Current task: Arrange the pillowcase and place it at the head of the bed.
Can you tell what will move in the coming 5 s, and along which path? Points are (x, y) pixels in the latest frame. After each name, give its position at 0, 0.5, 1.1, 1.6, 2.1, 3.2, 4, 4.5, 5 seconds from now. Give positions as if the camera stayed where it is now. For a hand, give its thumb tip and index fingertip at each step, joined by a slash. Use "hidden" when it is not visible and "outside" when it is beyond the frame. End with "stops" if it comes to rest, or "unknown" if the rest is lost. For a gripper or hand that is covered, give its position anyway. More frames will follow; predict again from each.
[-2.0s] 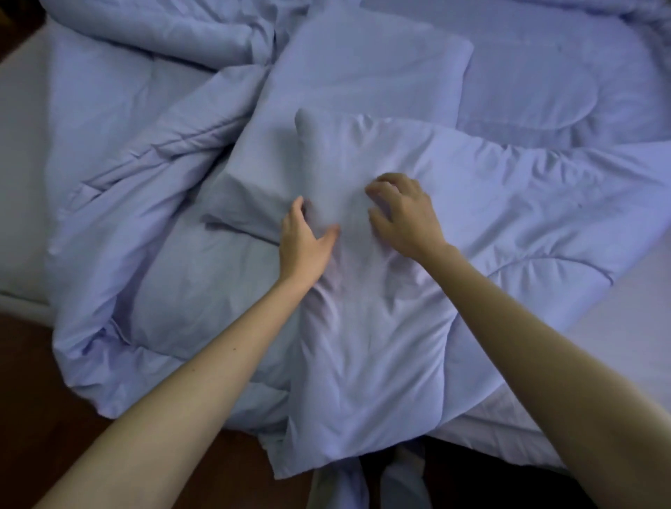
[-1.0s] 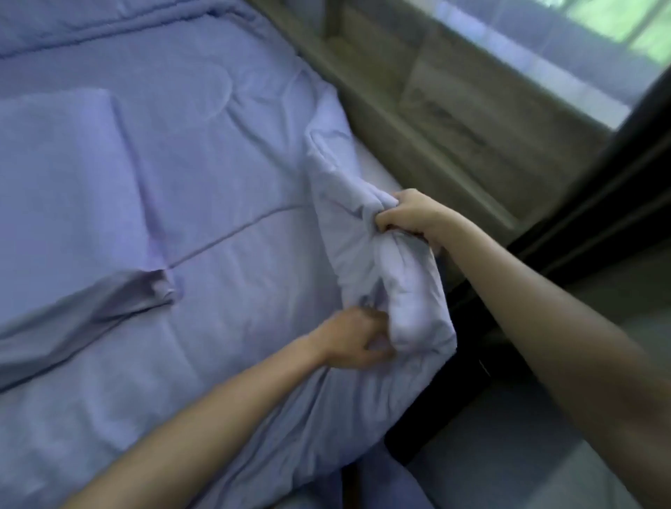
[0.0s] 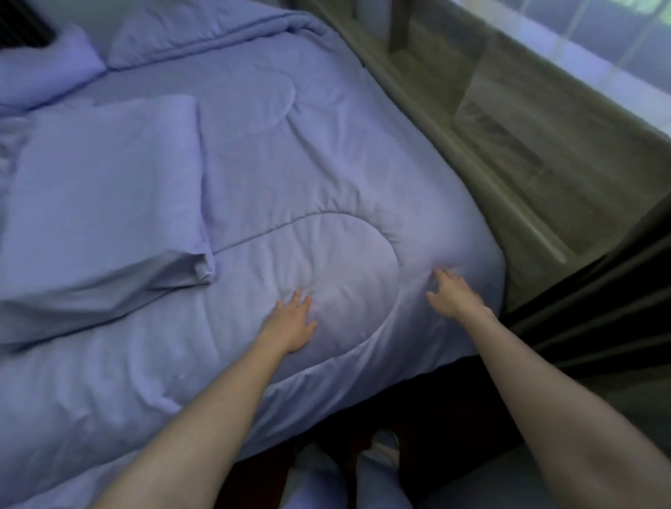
lavender quilted comforter: (262, 220) (262, 220) (262, 220) (262, 220) (262, 220) (23, 299) (32, 273) outside outside
left hand: (313, 320)/(306, 292) (108, 307)/(124, 298) outside outside outside outside outside outside outside
right hand: (429, 292)/(438, 271) (169, 260)/(152, 257) outside outside outside outside outside outside outside

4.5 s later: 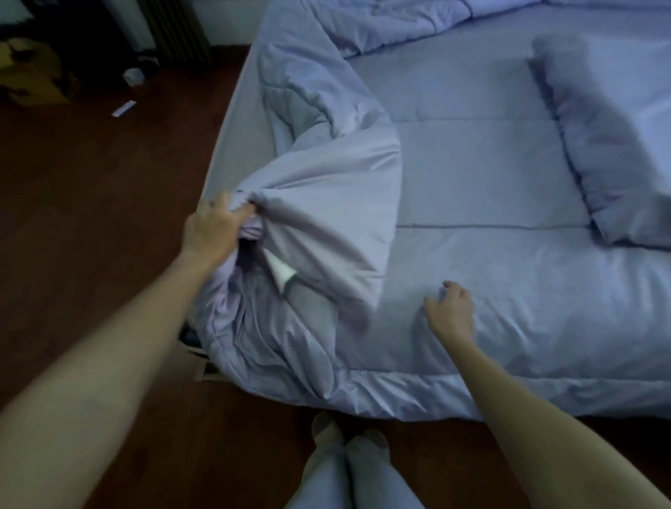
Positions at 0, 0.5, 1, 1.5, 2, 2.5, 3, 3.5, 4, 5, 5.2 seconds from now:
lavender quilted comforter: (461, 178) (368, 191) (383, 200) (346, 192) (375, 172) (385, 152) (385, 152) (385, 152) (385, 152) (385, 152) (401, 122)
left hand: (230, 226)/(237, 210) (69, 373)/(37, 360) (213, 293)/(223, 268) (11, 263)/outside (94, 233)/(109, 230) outside (16, 95)/(37, 101) (101, 25)/(116, 34) (158, 11)/(170, 20) (275, 23)/(291, 26) (290, 30)/(308, 30)
right hand: (425, 298)/(441, 284) (283, 310)/(285, 274) (259, 304)/(267, 268) (258, 304)/(268, 268) (217, 249)/(225, 237) (40, 158)/(40, 164) (77, 103)/(66, 106) (138, 36)/(129, 35) (150, 27)/(148, 25) (252, 46)/(260, 57) (261, 60)/(275, 60)

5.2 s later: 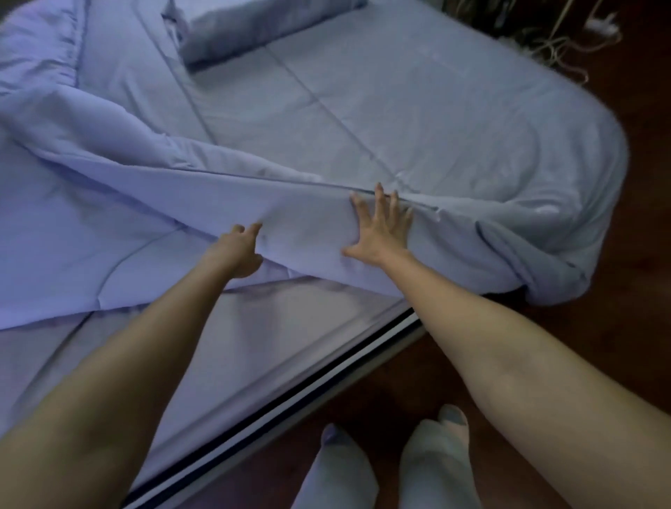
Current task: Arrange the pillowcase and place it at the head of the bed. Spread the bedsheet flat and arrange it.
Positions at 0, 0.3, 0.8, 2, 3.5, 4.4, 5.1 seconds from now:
lavender quilted comforter: (304, 136) (309, 148) (309, 178) (276, 195) (153, 281) (57, 177) (57, 177)
left hand: (257, 254)/(254, 220) (257, 221)/(231, 197) (228, 262)/(200, 243) (158, 364)/(132, 362) outside outside unknown
right hand: (345, 250)/(356, 200) (352, 244)/(345, 231) (368, 351)/(359, 343) (265, 326)/(260, 305) (58, 446)/(67, 409) outside unknown

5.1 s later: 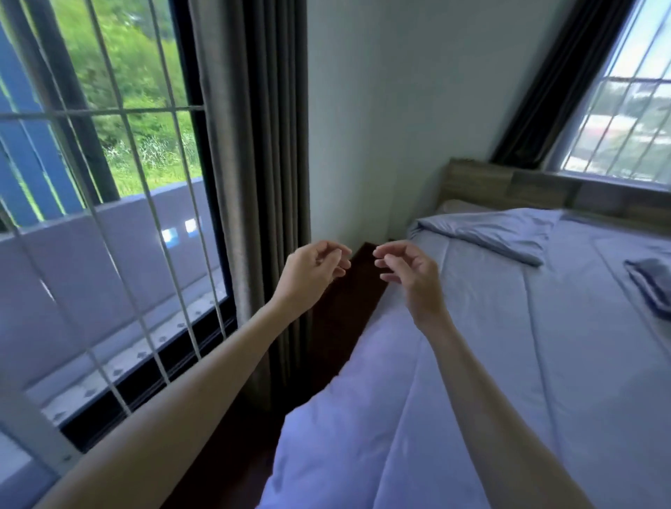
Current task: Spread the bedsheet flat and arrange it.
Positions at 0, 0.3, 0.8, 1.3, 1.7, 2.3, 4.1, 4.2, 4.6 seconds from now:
lavender quilted comforter: (545, 325) (545, 325) (545, 325) (545, 325) (545, 325) (545, 325) hidden (500, 209) (503, 214)
left hand: (335, 252)/(349, 257) (270, 201)/(283, 201) (324, 191)/(333, 186) (408, 161)/(416, 164) (427, 152)/(435, 155) (469, 178)/(474, 180) unknown
right hand: (387, 259)/(377, 254) (319, 214)/(308, 205) (377, 218)/(388, 205) (448, 176)/(454, 168) (458, 159)/(464, 154) (498, 179)/(500, 177) (449, 226)/(459, 230) (451, 224)/(460, 228) (457, 216)/(468, 218)

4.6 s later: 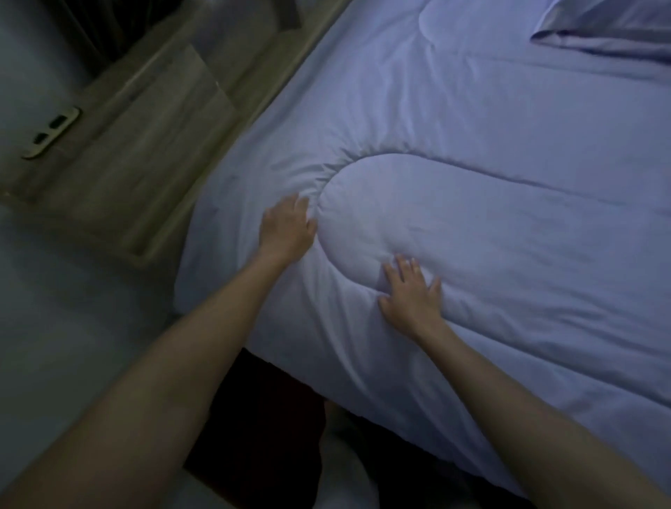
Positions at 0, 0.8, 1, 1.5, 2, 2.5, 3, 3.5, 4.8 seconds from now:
lavender quilted comforter: (493, 178) (420, 185) (545, 216) stops
left hand: (314, 216)/(304, 194) (234, 214)/(231, 225) (271, 196)/(272, 190) (451, 299)/(455, 272) (270, 254)/(238, 251) (606, 312)/(591, 283) (632, 268)/(621, 238) (547, 246)/(513, 225) outside
right hand: (382, 293)/(388, 260) (363, 194)/(379, 179) (358, 202)/(372, 184) (627, 395)/(663, 387) (382, 316)/(383, 287) outside outside outside outside

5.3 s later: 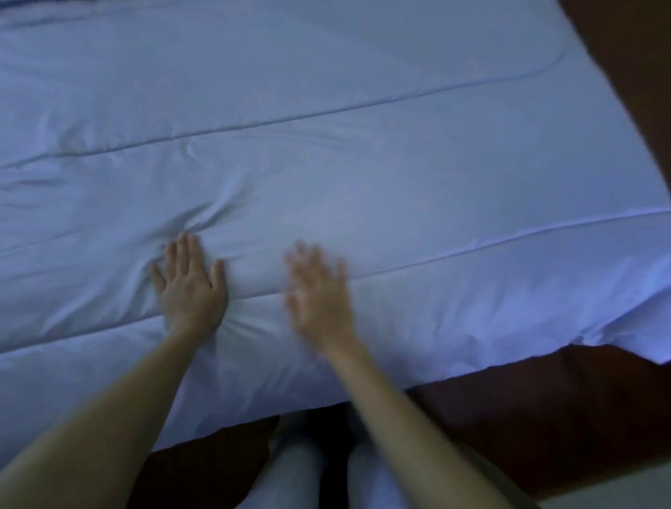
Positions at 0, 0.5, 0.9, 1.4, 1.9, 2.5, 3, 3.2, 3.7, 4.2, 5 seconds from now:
left hand: (215, 263)/(189, 242) (458, 209)/(440, 190) (464, 196)/(439, 176) (400, 203)/(368, 187) (422, 203)/(387, 194) outside unknown
right hand: (299, 297)/(300, 266) (612, 244)/(603, 220) (613, 163)/(597, 148) (530, 123)/(512, 111) (651, 238)/(666, 231) outside outside outside outside outside outside

